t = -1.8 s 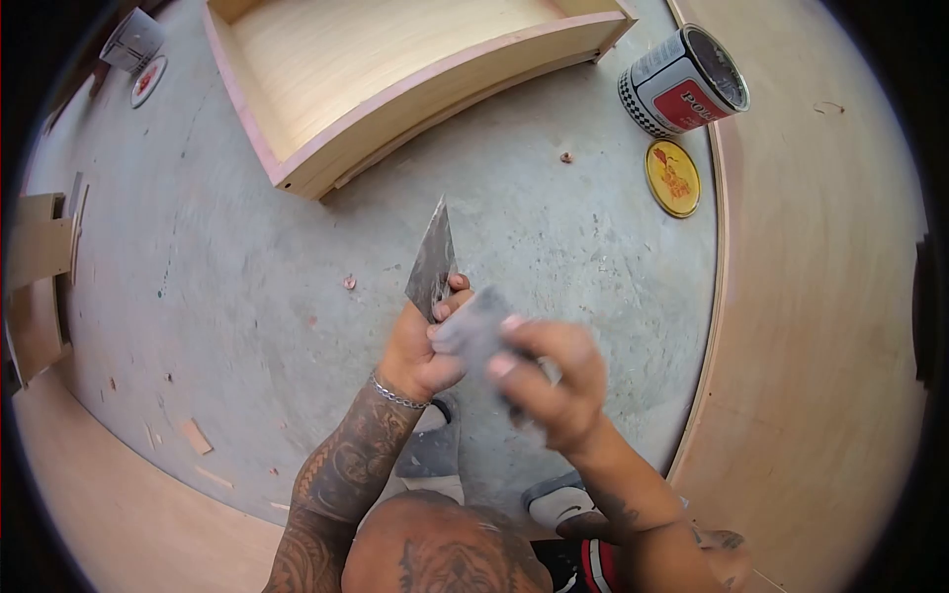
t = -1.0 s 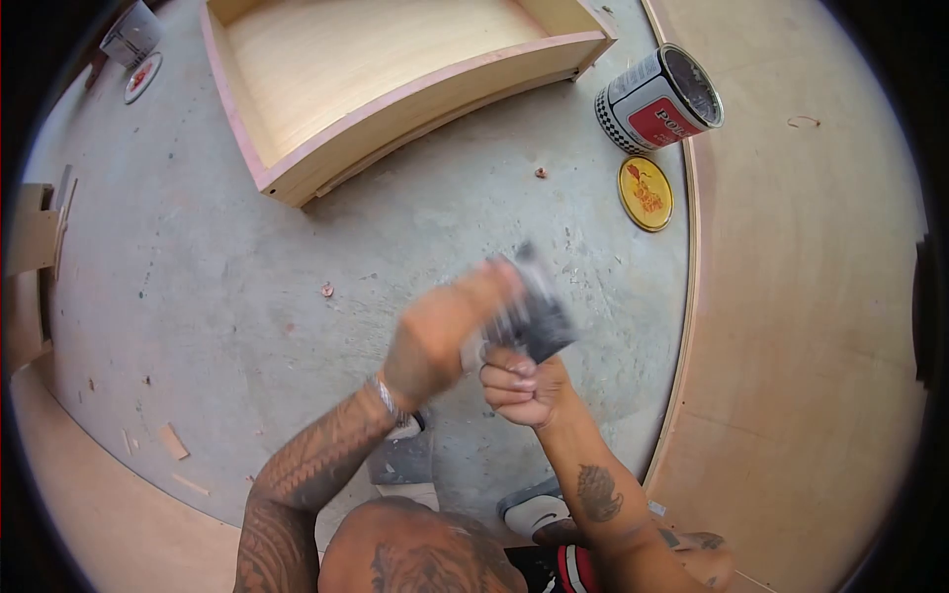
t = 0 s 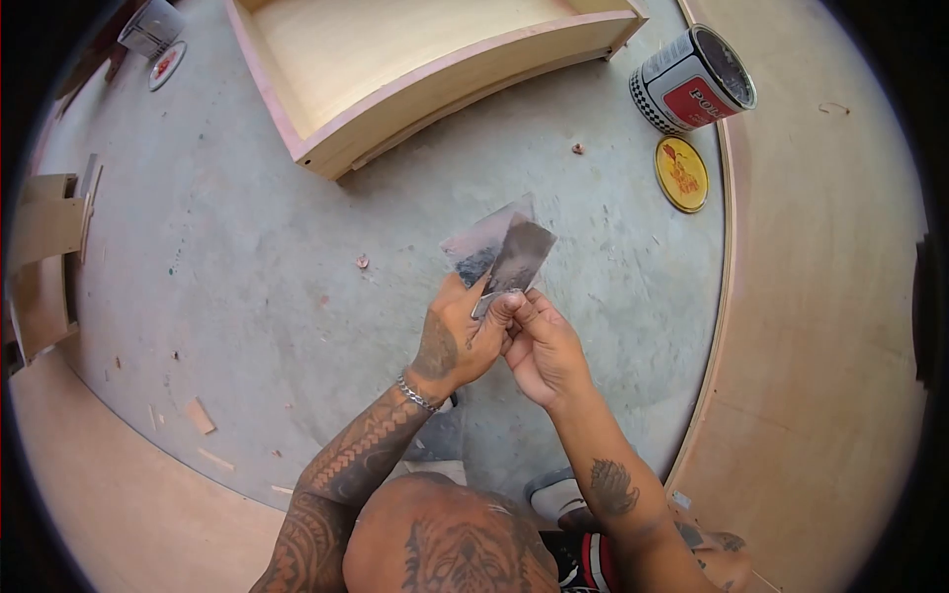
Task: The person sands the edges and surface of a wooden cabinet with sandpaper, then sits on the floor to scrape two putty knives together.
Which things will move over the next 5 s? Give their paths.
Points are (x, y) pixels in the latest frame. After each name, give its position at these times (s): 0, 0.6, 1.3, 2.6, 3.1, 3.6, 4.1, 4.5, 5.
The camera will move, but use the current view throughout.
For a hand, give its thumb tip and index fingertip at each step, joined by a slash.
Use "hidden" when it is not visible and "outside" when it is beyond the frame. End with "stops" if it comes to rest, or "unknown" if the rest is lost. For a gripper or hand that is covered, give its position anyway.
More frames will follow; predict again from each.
wide metal putty scraper with pink residue: (480, 246) (458, 272) (455, 268) (479, 299) (464, 278) (473, 286) (459, 280) stops
metal putty scraper with taped grip: (517, 261) (524, 300) (504, 322) (518, 352) (514, 339) (514, 348) (509, 338) (514, 325) (513, 334)
left hand: (520, 299)/(507, 270) (457, 283)/(455, 253) (463, 281)/(467, 279) (478, 321)/(475, 316) (475, 296)/(472, 287) (480, 305)/(477, 297) (473, 301)/(466, 288) (473, 291)/(469, 277) (479, 298)/(475, 284)
right hand: (520, 294)/(516, 291) (545, 294)/(549, 282) (505, 310)/(501, 291) (515, 351)/(508, 341) (515, 327)/(501, 327) (518, 337)/(510, 333) (511, 326)/(505, 325) (516, 311)/(501, 315) (515, 320)/(507, 320)

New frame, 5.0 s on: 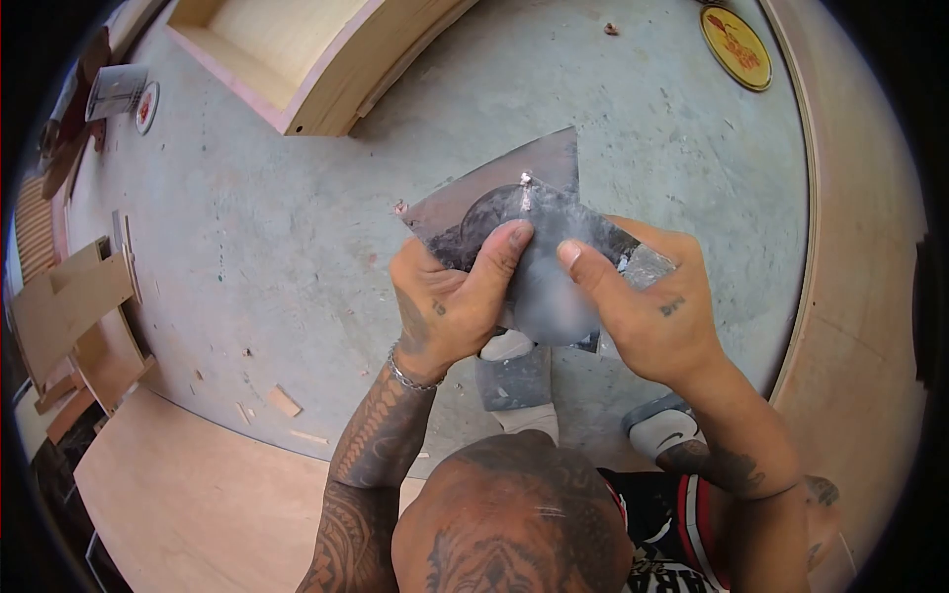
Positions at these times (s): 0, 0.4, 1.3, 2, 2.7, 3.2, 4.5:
wide metal putty scraper with pink residue: (491, 205) (506, 230) (506, 212) (480, 208) (512, 233) (496, 202) (505, 180)
metal putty scraper with taped grip: (574, 270) (585, 283) (575, 279) (563, 267) (584, 283) (578, 259) (587, 236)
left hand: (520, 229)/(513, 211) (525, 252)/(523, 243) (520, 238)/(517, 225) (507, 215)/(499, 205) (531, 264)/(522, 246) (525, 215)/(517, 203) (530, 194)/(520, 181)
right hand: (573, 252)/(563, 251) (580, 271)/(567, 264) (573, 260)/(564, 259) (561, 245)/(546, 249) (581, 274)/(576, 261) (576, 245)/(563, 249) (583, 221)/(575, 230)

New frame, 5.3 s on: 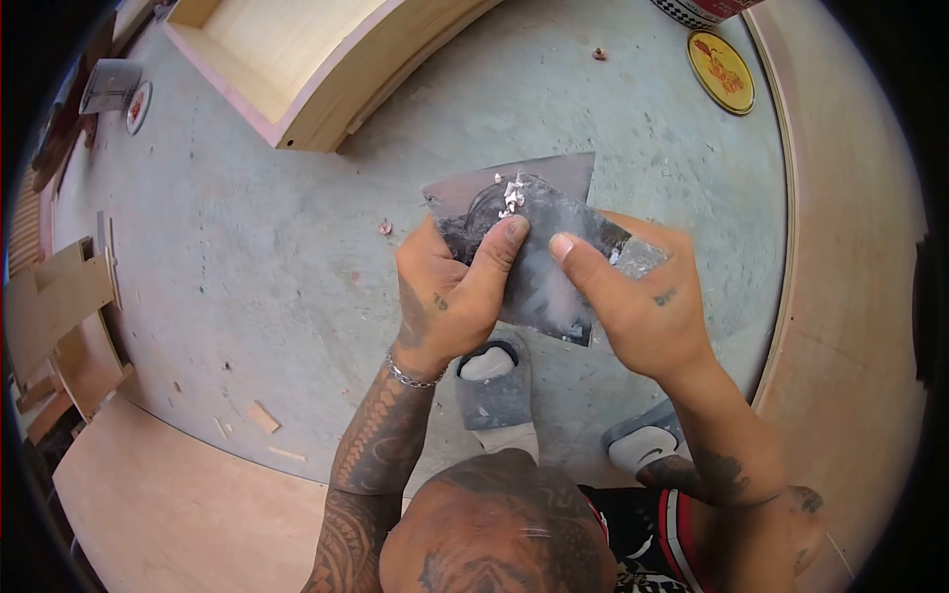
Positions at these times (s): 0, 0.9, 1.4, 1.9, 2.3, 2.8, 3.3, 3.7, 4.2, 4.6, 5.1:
wide metal putty scraper with pink residue: (497, 202) (497, 213) (506, 219) (495, 244) (499, 220) (493, 229) (484, 250) stops
metal putty scraper with taped grip: (571, 267) (561, 275) (569, 274) (559, 289) (556, 277) (557, 282) (556, 284) (555, 289) (552, 291) (548, 293) (546, 287)
left hand: (510, 220)/(507, 206) (514, 229)/(510, 221) (515, 232)/(515, 224) (505, 255)/(495, 255) (510, 230)/(506, 219) (518, 247)/(514, 237) (513, 272)/(510, 269) (509, 265)/(500, 263) (507, 259)/(499, 257) (512, 264)/(507, 257) (502, 258)/(498, 256)
right hand: (567, 248)/(555, 242) (556, 254)/(549, 264) (565, 261)/(552, 257) (553, 273)/(539, 268) (553, 250)/(540, 256) (556, 258)/(538, 254) (556, 274)/(546, 270) (543, 280)/(538, 278) (547, 275)/(537, 275) (545, 267)/(533, 269) (542, 263)/(537, 271)

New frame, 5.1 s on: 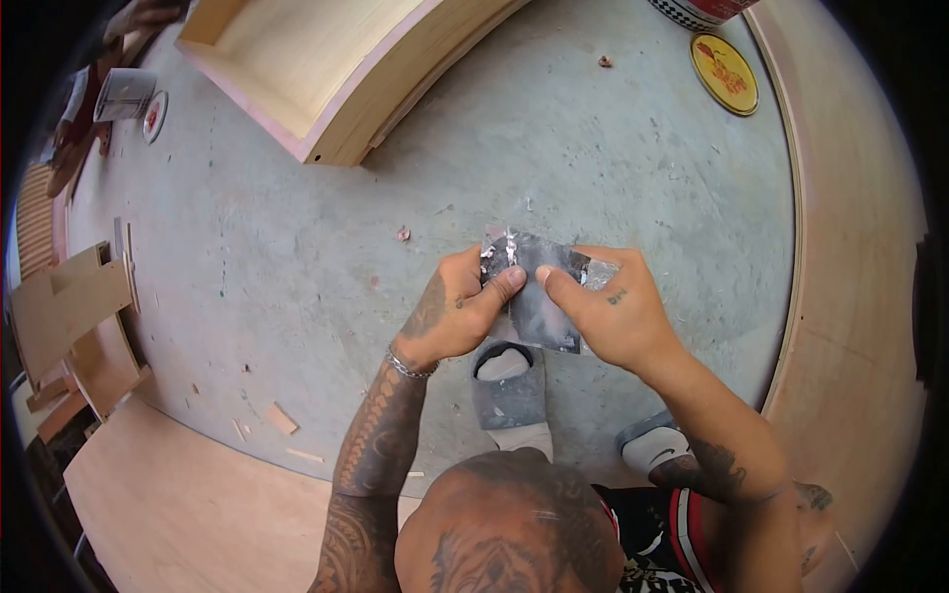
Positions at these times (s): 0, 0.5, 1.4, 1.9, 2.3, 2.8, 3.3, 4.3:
wide metal putty scraper with pink residue: (497, 262) (512, 322) (511, 324) (511, 335) (525, 323) (536, 344) (533, 320) (524, 328)
metal putty scraper with taped grip: (555, 294) (571, 307) (565, 312) (563, 316) (580, 301) (582, 313) (584, 302) (569, 305)
left hand: (516, 268)/(512, 266) (537, 295)/(533, 288) (532, 295)/(528, 289) (534, 309)/(530, 304) (544, 292)/(542, 276) (551, 313)/(547, 299) (543, 292)/(550, 269) (533, 303)/(531, 287)
right hand: (552, 272)/(547, 279) (563, 294)/(565, 295) (559, 295)/(561, 308) (559, 295)/(569, 312) (574, 282)/(575, 289) (576, 292)/(570, 294) (584, 279)/(581, 291) (564, 288)/(562, 294)

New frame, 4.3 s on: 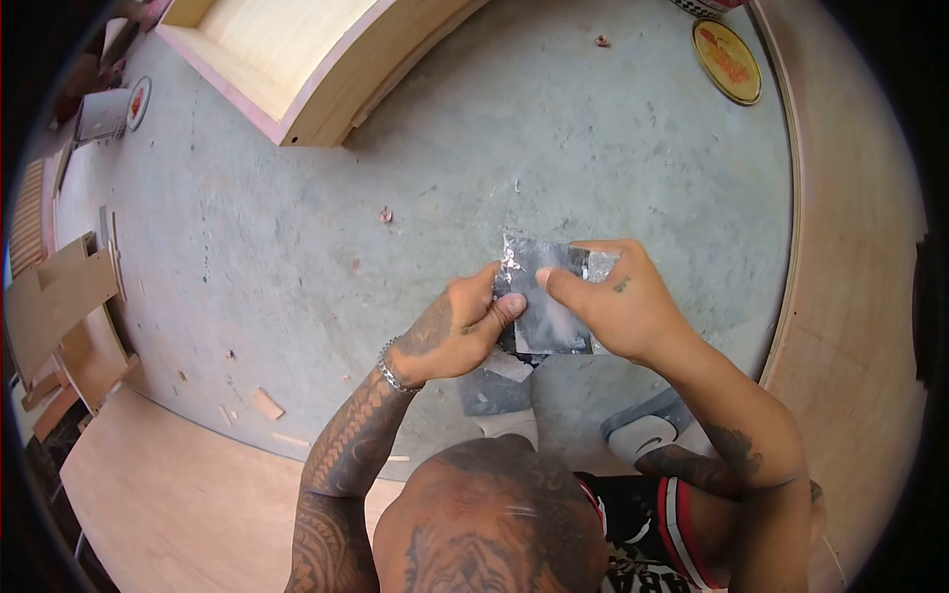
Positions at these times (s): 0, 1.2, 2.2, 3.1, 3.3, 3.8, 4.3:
wide metal putty scraper with pink residue: (507, 317) (445, 224) (532, 239) (487, 213) (508, 216) (482, 203) (472, 210)
metal putty scraper with taped grip: (555, 296) (568, 267) (613, 254) (557, 290) (558, 299) (554, 281) (551, 278)
left hand: (517, 293)/(516, 275) (398, 205)/(410, 205) (500, 252)/(503, 230) (508, 252)/(499, 239) (515, 264)/(508, 250) (509, 244)/(500, 232) (504, 240)/(497, 231)
right hand: (549, 278)/(547, 284) (574, 283)/(565, 261) (625, 240)/(619, 231) (557, 279)/(550, 252) (560, 287)/(550, 257) (553, 268)/(545, 241) (552, 261)/(545, 242)

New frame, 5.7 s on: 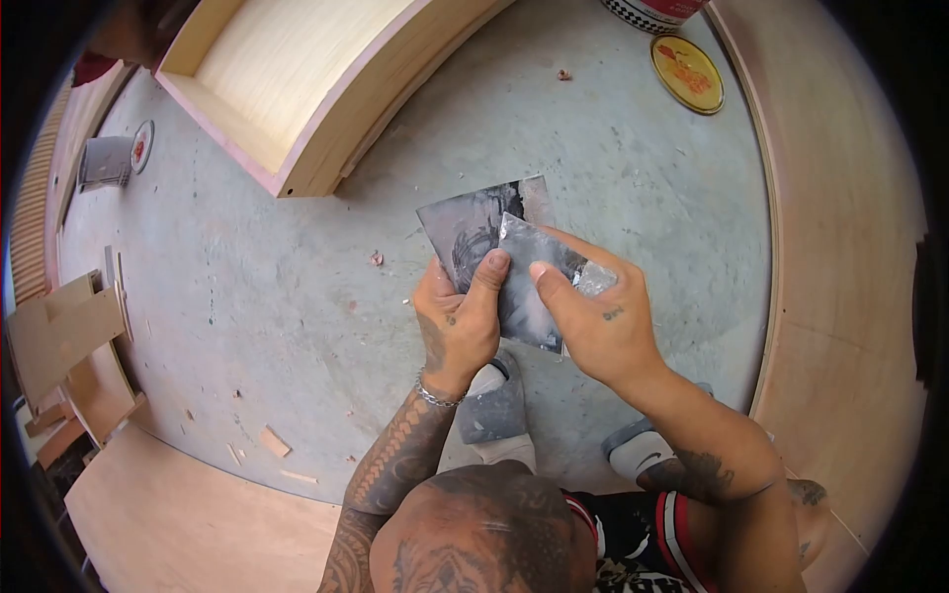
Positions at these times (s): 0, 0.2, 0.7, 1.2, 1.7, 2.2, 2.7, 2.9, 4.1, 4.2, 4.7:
wide metal putty scraper with pink residue: (474, 225) (484, 235) (501, 233) (477, 229) (478, 228) (471, 222) (483, 225) (473, 219) (472, 225) (473, 221) (462, 235)
metal putty scraper with taped grip: (543, 282) (536, 295) (538, 291) (523, 288) (526, 280) (527, 275) (526, 272) (531, 269) (519, 276) (521, 276) (517, 283)
left hand: (499, 253)/(492, 243) (485, 262)/(480, 251) (506, 273)/(501, 260) (485, 265)/(483, 256) (488, 260)/(486, 248) (497, 256)/(494, 244) (490, 257)/(487, 247) (488, 240)/(482, 227) (480, 253)/(478, 247) (479, 253)/(477, 247) (475, 259)/(472, 246)
right hand: (546, 268)/(539, 238) (531, 280)/(522, 246) (538, 275)/(526, 252) (519, 282)/(508, 252) (520, 273)/(510, 251) (517, 263)/(511, 239) (524, 264)/(516, 240) (529, 252)/(522, 228) (518, 259)/(509, 231) (518, 261)/(510, 235) (517, 267)/(509, 241)

